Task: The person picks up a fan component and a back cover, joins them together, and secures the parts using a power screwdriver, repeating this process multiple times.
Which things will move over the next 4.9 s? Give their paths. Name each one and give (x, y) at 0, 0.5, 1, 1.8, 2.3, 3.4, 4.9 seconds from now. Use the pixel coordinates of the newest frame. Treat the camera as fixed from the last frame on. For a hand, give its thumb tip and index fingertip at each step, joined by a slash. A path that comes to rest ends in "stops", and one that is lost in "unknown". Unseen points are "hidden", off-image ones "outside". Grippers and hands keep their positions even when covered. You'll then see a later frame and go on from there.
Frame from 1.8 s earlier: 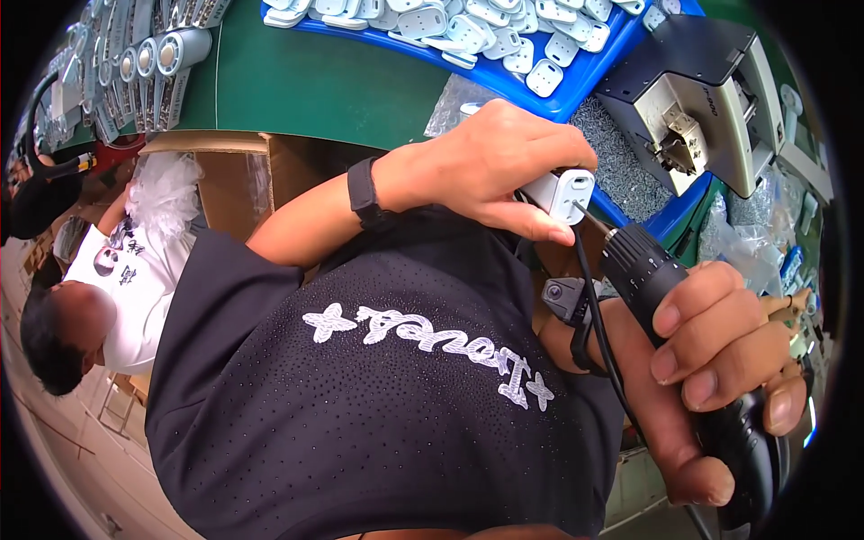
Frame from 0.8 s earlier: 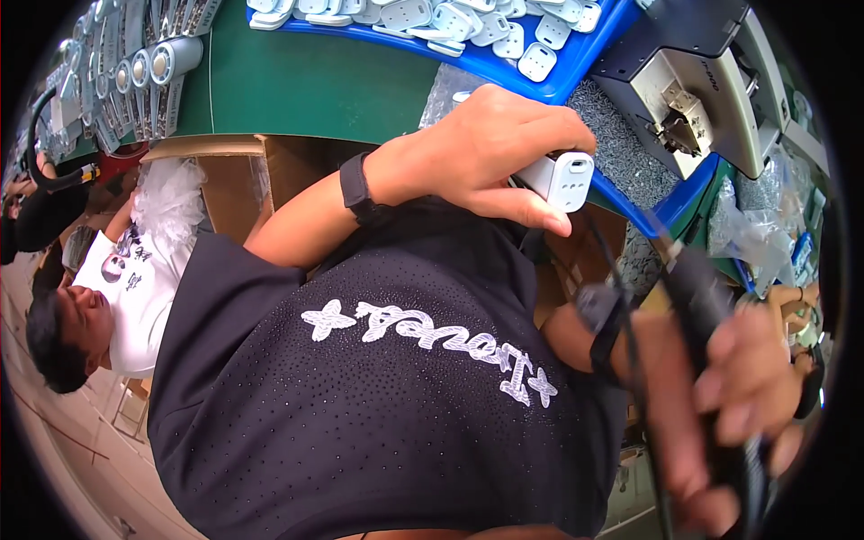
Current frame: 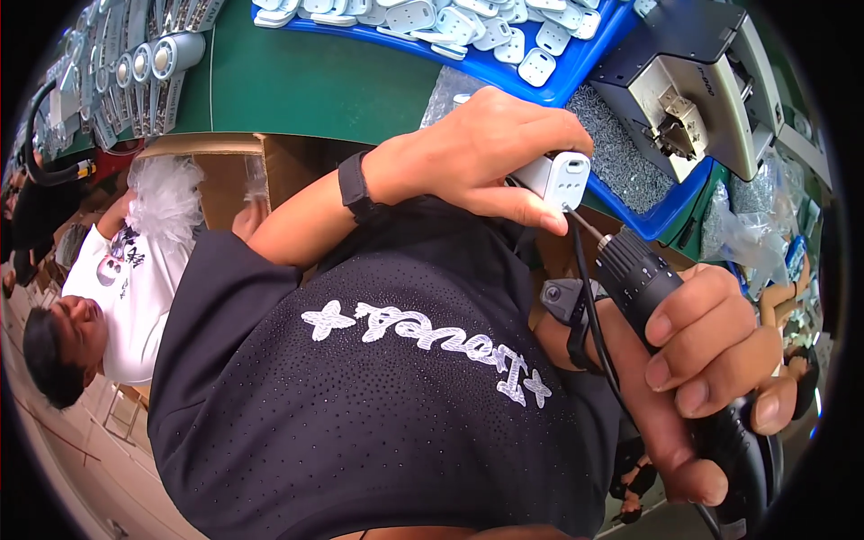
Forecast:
black power screwdriver: (689, 358) (737, 361) outside (668, 129) (722, 226) (784, 242) (770, 208)
light blue handheld fan body: (527, 159) (508, 102) hidden hidden hidden hidden hidden
light blue handheld fan body: hidden hidden hidden hidden (485, 48) (547, 136) (541, 139)
small light blue back cover: hidden hidden hidden (555, 113) (659, 178) (584, 165) (579, 160)
left hand: (554, 234)/(574, 153) (570, 194)/(607, 112) unknown
right hand: (665, 524)/(761, 432) (742, 492)/(807, 387) (500, 32)/outside (593, 111)/(646, 44) (686, 196)/(718, 149) unknown

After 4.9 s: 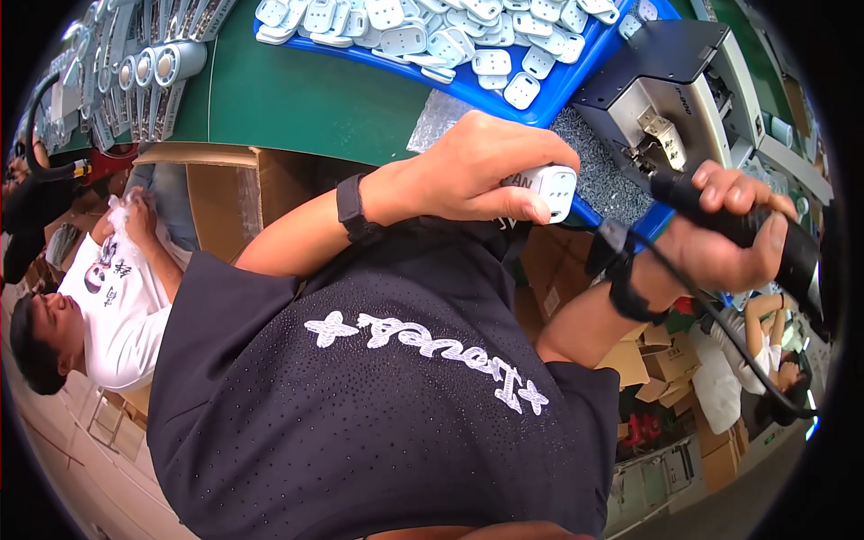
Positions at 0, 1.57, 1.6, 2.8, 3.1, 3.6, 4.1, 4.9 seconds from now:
black power screwdriver: (743, 229) (549, 44) (522, 24) (659, 246) (623, 233) (745, 246) (667, 356) (655, 352)
light blue handheld fan body: (520, 173) outside outside hidden hidden hidden hidden hidden
light blue handheld fan body: hidden hidden hidden (343, 170) (516, 197) (490, 181) (492, 189) (486, 198)
small light blue back cover: hidden hidden hidden (578, 230) (552, 224) (530, 201) (531, 204) (528, 210)
right hand: (783, 263)/(769, 202) (532, 79)/(583, 40) (515, 66)/(565, 23) (598, 238)/(647, 171) (562, 226)/(608, 179) (761, 207)/(788, 205) (701, 482)/(770, 397) (659, 512)/(752, 436)

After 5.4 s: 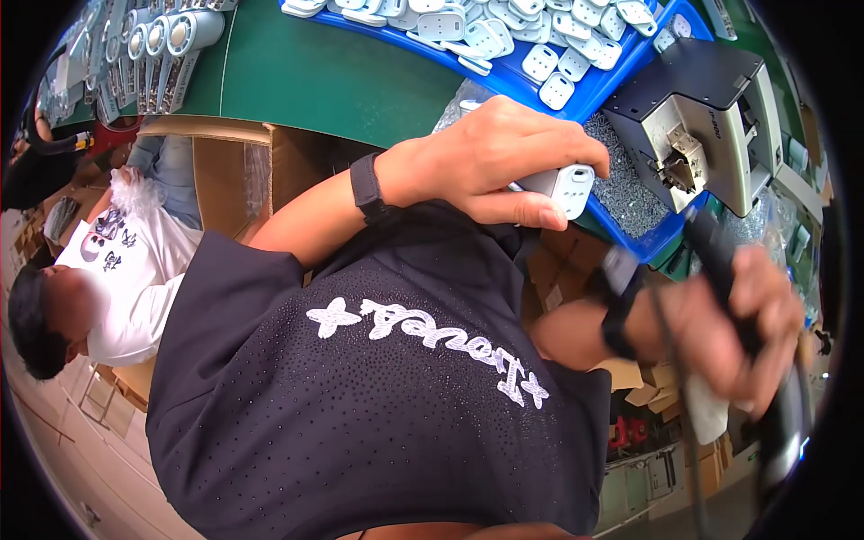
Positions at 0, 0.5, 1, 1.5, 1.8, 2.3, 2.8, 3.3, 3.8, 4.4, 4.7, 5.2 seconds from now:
black power screwdriver: (753, 331) (763, 279) (704, 374) (693, 367) (684, 362) (693, 371) (612, 313) (739, 453) outside outside (640, 237) (623, 210)
light blue handheld fan body: (532, 173) (540, 171) (538, 171) (534, 178) (534, 178) (545, 162) (543, 59) outside hidden hidden hidden hidden
light blue handheld fan body: hidden hidden hidden hidden hidden hidden hidden hidden (151, 53) (140, 122) (375, 164) (520, 178)
small light blue back cover: (572, 192) (579, 191) (577, 189) (575, 195) (574, 196) (593, 179) hidden hidden hidden hidden hidden hidden
small light blue back cover: hidden hidden hidden hidden hidden hidden hidden hidden hidden outside (548, 225) (556, 209)
right hand: (776, 325)/(800, 302) (787, 262)/(782, 244) (706, 500)/(772, 439) (679, 504)/(761, 436) (679, 500)/(764, 432) (692, 456)/(756, 406) (605, 278)/(657, 274) (768, 470)/(779, 453) outside outside (553, 231)/(628, 127) (559, 222)/(601, 159)

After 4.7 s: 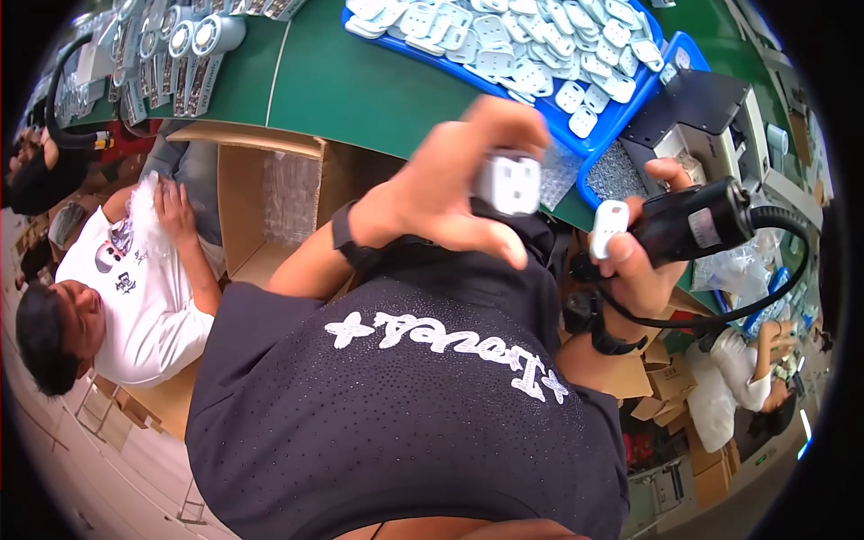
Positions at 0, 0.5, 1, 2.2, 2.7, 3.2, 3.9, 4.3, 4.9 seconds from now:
black power screwdriver: (668, 232) (649, 217) (678, 261) (677, 277) (657, 247) (754, 341) (742, 294) (699, 320) (720, 310)
light blue handheld fan body: (499, 181) (587, 195) (575, 194) (588, 184) (560, 184) (612, 199) (604, 203) (591, 207) (592, 204)
small light blue back cover: (609, 228) (602, 218) (563, 207) (563, 196) (559, 198) (602, 214) (614, 220) stops
left hand: (524, 260)/(527, 135) (593, 253)/(608, 194) (569, 246)/(585, 185) (566, 239)/(583, 179) (561, 242)/(578, 179) (598, 251)/(615, 196) (610, 258)/(628, 201) (604, 258)/(626, 202) (601, 261)/(622, 201)
right hand: (616, 231)/(656, 159) (606, 228)/(631, 179) (666, 281)/(701, 235) (665, 321)/(721, 292) (647, 259)/(691, 237) (750, 400)/(774, 374) (775, 326)/(773, 285) (734, 424)/(777, 362) (750, 346)/(769, 309)

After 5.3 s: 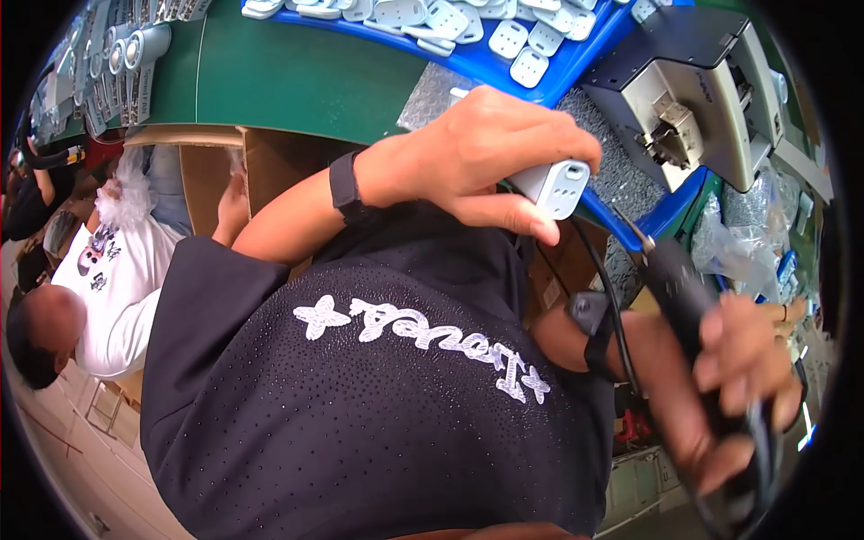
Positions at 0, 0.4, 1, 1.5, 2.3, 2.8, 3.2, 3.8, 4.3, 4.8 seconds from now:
black power screwdriver: (713, 362) (757, 193) (662, 383) (678, 384) (625, 232) outside outside (618, 158) (766, 200) (665, 353)
light blue handheld fan body: (527, 173) (531, 169) (515, 180) (502, 175) hidden hidden hidden hidden hidden hidden
light blue handheld fan body: hidden hidden hidden hidden hidden outside (122, 2) (502, 129) (520, 163) (511, 174)
small light blue back cover: hidden hidden hidden hidden hidden hidden outside (533, 165) (551, 184) (547, 190)
right hand: (731, 467)/(769, 413) (805, 206)/(796, 168) (671, 538)/(758, 484) (660, 526)/(748, 460) (561, 169)/(645, 165) outside outside (539, 166)/(592, 123) (784, 184)/(788, 181) (682, 517)/(771, 470)

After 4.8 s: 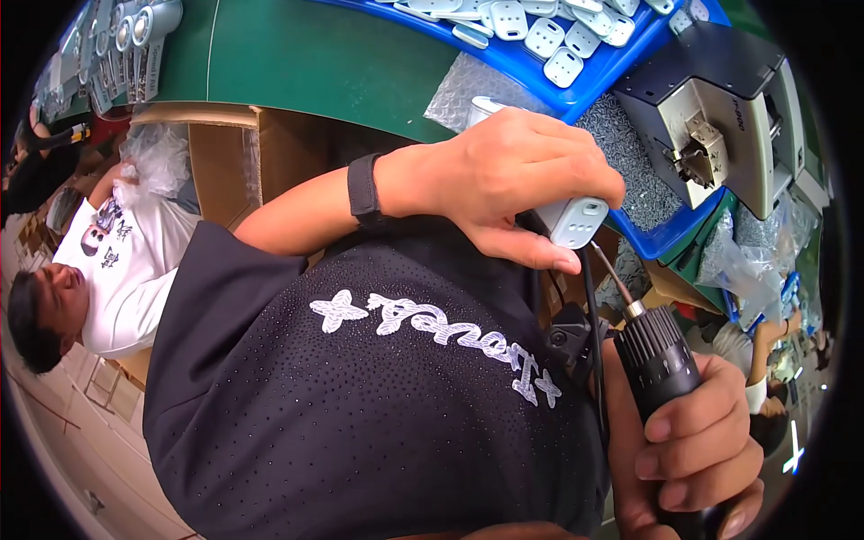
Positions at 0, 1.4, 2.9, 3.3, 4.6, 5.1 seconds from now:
black power screwdriver: (675, 418) (748, 356) (708, 428) (786, 217) (785, 236) (692, 271)
small light blue back cover: (579, 223) (591, 218) (598, 232) hidden hidden hidden
small light blue back cover: hidden hidden hidden hidden (571, 158) (614, 262)

